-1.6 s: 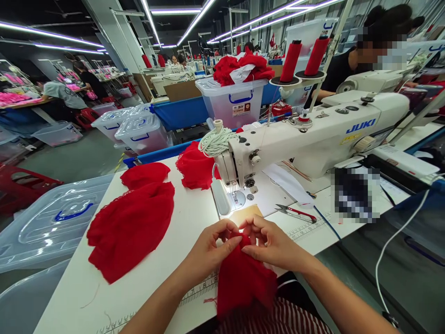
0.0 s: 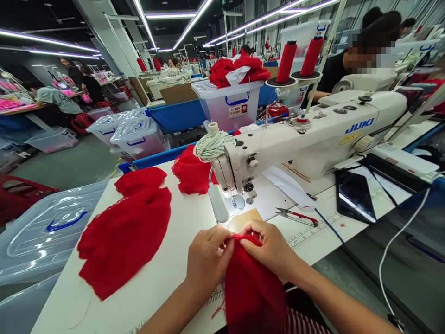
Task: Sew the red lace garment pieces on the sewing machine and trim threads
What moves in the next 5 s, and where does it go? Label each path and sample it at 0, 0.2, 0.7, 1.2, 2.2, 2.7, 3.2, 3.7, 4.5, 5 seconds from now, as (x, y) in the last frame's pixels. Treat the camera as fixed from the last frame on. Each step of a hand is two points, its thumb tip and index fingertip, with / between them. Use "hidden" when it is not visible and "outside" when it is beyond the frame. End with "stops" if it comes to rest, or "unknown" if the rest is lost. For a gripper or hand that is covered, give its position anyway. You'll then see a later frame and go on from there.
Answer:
red lace garment piece: (253, 288) (255, 274) (249, 252) (248, 246) (250, 242) (249, 242) (249, 248) (250, 251) stops
left hand: (230, 239)/(233, 245) (234, 229)/(232, 240) (230, 211)/(230, 216) (228, 208)/(228, 212) (223, 223)/(238, 213) (223, 221)/(235, 213) (218, 221)/(234, 212) (219, 222)/(237, 212) (221, 224)/(240, 212) (221, 224)/(236, 214)
right hand: (243, 242)/(245, 245) (246, 226)/(248, 233) (247, 210)/(237, 214) (246, 210)/(243, 213) (245, 209)/(247, 218) (246, 208)/(246, 216) (247, 208)/(244, 214) (245, 207)/(245, 215) (246, 206)/(241, 210) (246, 206)/(244, 213)

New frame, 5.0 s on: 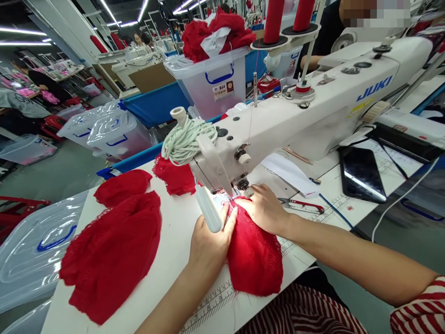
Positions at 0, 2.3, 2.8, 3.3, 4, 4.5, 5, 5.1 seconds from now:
left hand: (217, 226)/(233, 211) (222, 217)/(233, 208) (220, 220)/(235, 208) (218, 220)/(233, 208) (214, 224)/(234, 209) (216, 210)/(222, 205) unknown
right hand: (243, 201)/(242, 208) (245, 201)/(241, 207) (246, 200)/(239, 205) (245, 199)/(237, 203) (243, 200)/(243, 207) (250, 199)/(245, 207) (243, 198)/(239, 198) (241, 201)/(239, 199)

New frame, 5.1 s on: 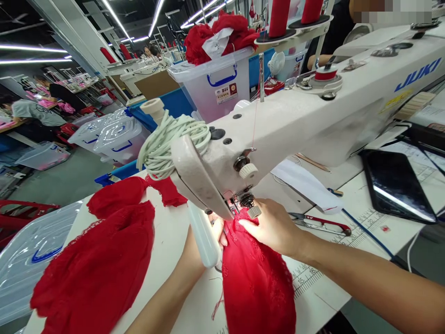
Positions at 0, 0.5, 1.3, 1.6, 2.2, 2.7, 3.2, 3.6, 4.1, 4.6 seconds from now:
red lace garment piece: (257, 280) (256, 281) (256, 281) (257, 280) (257, 281) (259, 284) (261, 289) (261, 287) (262, 288) (261, 284)
right hand: (246, 216)/(243, 213) (244, 220)/(242, 216) (249, 224)/(245, 234) (249, 223)/(255, 235) (247, 219)/(249, 229) (247, 218)/(248, 230) (248, 219)/(244, 223) (247, 218)/(244, 224) (247, 217)/(247, 226) (249, 215)/(249, 225)

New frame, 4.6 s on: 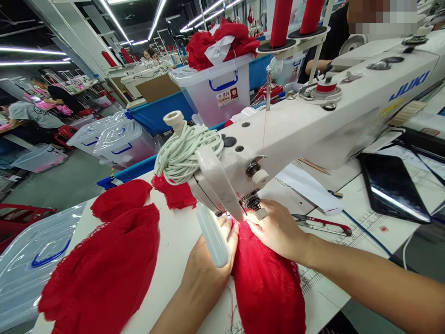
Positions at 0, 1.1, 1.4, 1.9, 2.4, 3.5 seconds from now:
left hand: (228, 240)/(238, 224) (229, 245)/(245, 224) (243, 258)/(241, 227) (261, 283)/(243, 230) (258, 283)/(242, 228) (254, 266)/(241, 224)
right hand: (253, 216)/(254, 226) (252, 216)/(251, 224) (253, 216)/(252, 224) (254, 215)/(254, 225) (253, 214)/(251, 221) (248, 213)/(246, 218)

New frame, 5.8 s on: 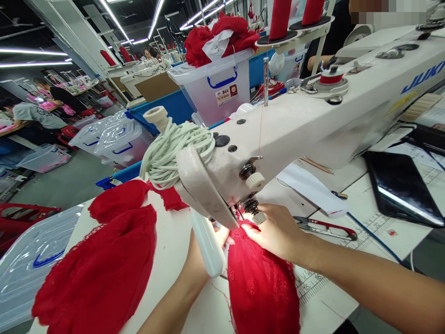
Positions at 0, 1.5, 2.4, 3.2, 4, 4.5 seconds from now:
left hand: (232, 222)/(228, 240) (227, 243)/(238, 231) (223, 242)/(238, 230) (220, 242)/(235, 227) stops

